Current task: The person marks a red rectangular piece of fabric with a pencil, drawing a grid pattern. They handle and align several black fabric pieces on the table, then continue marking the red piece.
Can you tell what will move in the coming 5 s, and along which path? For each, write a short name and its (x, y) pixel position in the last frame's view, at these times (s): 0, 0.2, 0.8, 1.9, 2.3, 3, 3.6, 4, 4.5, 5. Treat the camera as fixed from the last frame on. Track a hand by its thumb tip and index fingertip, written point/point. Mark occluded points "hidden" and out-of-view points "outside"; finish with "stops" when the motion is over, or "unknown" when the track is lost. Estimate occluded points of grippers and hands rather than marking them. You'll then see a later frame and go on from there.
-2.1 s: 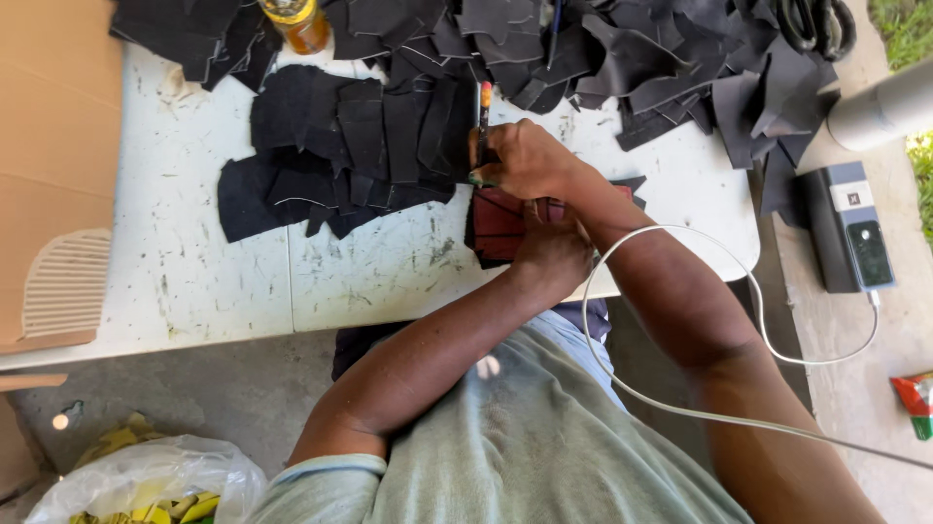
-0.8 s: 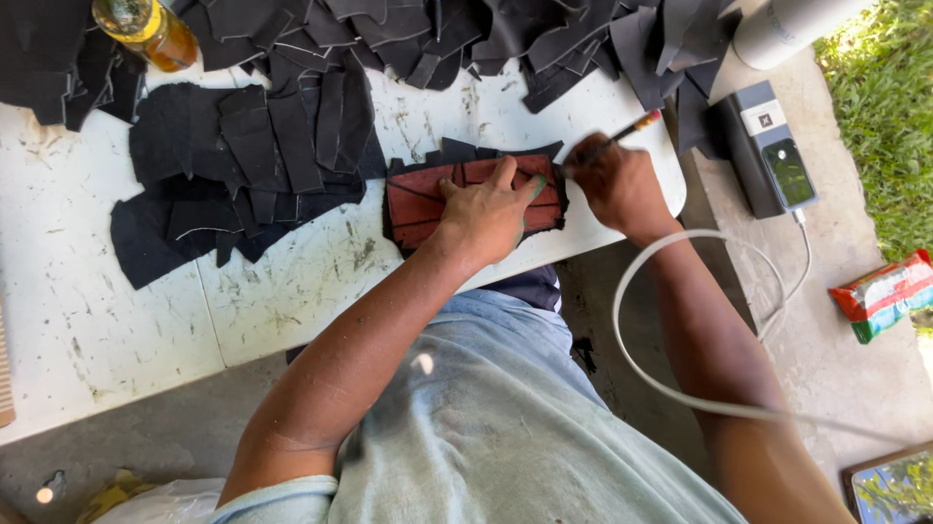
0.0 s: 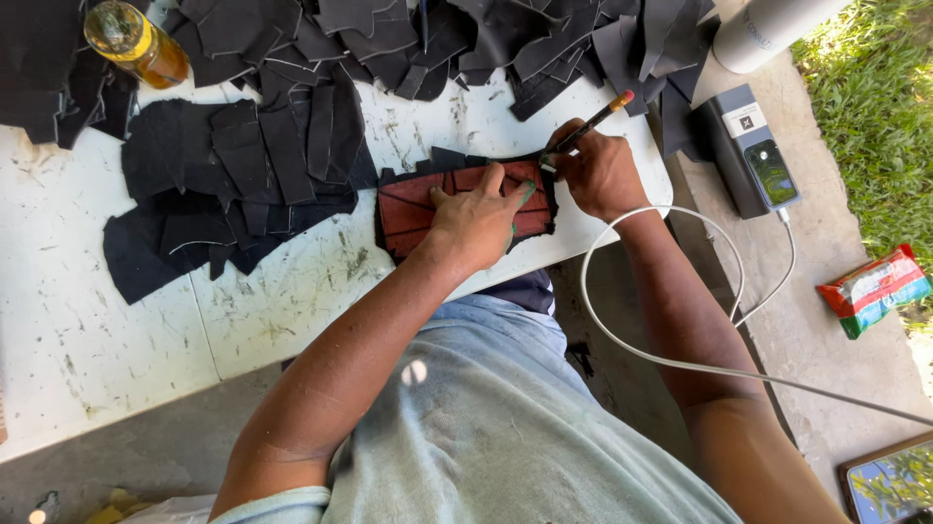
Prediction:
red patterned rectangular piece with black fabric backing: (465, 207) (465, 204) (471, 227) (456, 219) (458, 220) (486, 207) (475, 214) (484, 232) (456, 220) (461, 221)
black pencil with orange-red end: (588, 125) (583, 127) (577, 192) (634, 143) (526, 153) (665, 111) (642, 104) (665, 133) (648, 134) (523, 130)
left hand: (494, 223)/(521, 180) (494, 220)/(519, 179) (387, 227)/(388, 201) (373, 238)/(354, 215) (392, 246)/(360, 221) (397, 238)/(396, 219) (378, 248)/(372, 227) (378, 243)/(368, 218) (361, 234)/(351, 204) (390, 233)/(373, 206)
right hand: (554, 155)/(553, 147) (554, 157)/(557, 151) (575, 200)/(572, 150) (594, 162)/(597, 135) (528, 204)/(541, 159) (582, 207)/(597, 160) (572, 201)/(575, 175) (614, 172)/(603, 172) (574, 207)/(567, 162) (522, 189)/(524, 155)

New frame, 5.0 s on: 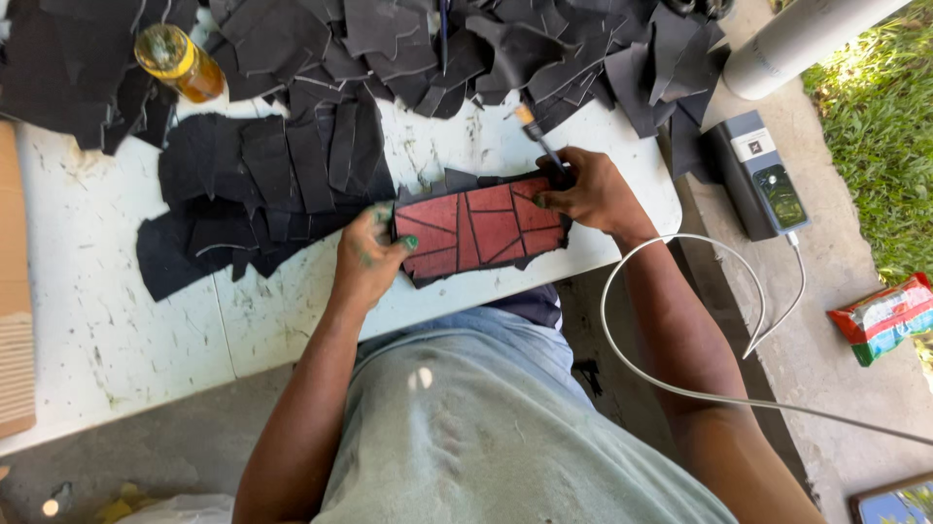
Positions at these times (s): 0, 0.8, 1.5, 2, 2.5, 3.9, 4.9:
black pencil with orange-red end: (542, 143) (665, 108) (599, 162) (646, 204) (622, 197) (587, 224) (571, 246)
left hand: (412, 237)/(397, 211) (473, 242)/(499, 232) (501, 232)/(539, 208) (505, 224)/(538, 210) (502, 226)/(537, 211) (491, 235)/(538, 219) (484, 238)/(535, 221)
right hand: (540, 199)/(543, 167) (620, 131)/(608, 130) (568, 180)/(567, 172) (591, 223)/(593, 221) (579, 225)/(580, 218) (543, 252)/(540, 244) (513, 265)/(513, 256)

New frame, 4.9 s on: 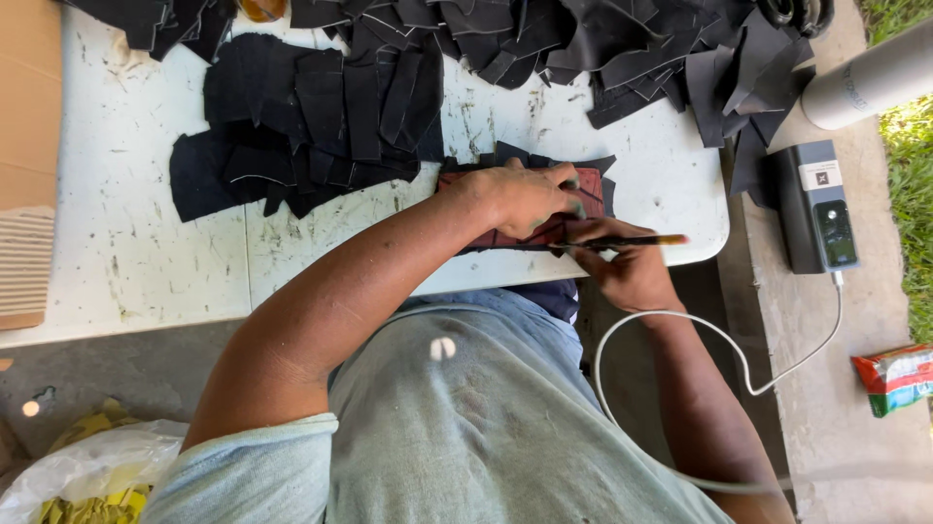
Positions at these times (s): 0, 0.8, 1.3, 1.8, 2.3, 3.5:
red patterned rectangular piece with black fabric backing: (525, 204) (527, 201) (525, 202) (523, 196) (528, 220) (537, 182)
black pencil with orange-red end: (620, 242) (539, 247) (530, 247) (559, 240) (609, 233) (435, 159)
left hand: (524, 219)/(578, 211) (489, 217)/(553, 218) (496, 213)/(550, 213) (489, 209)/(551, 209) (506, 234)/(544, 221) (558, 280)/(555, 225)
right hand: (554, 251)/(557, 241) (499, 258)/(500, 247) (484, 252)/(482, 240) (508, 249)/(506, 237) (543, 249)/(548, 242) (432, 197)/(442, 184)

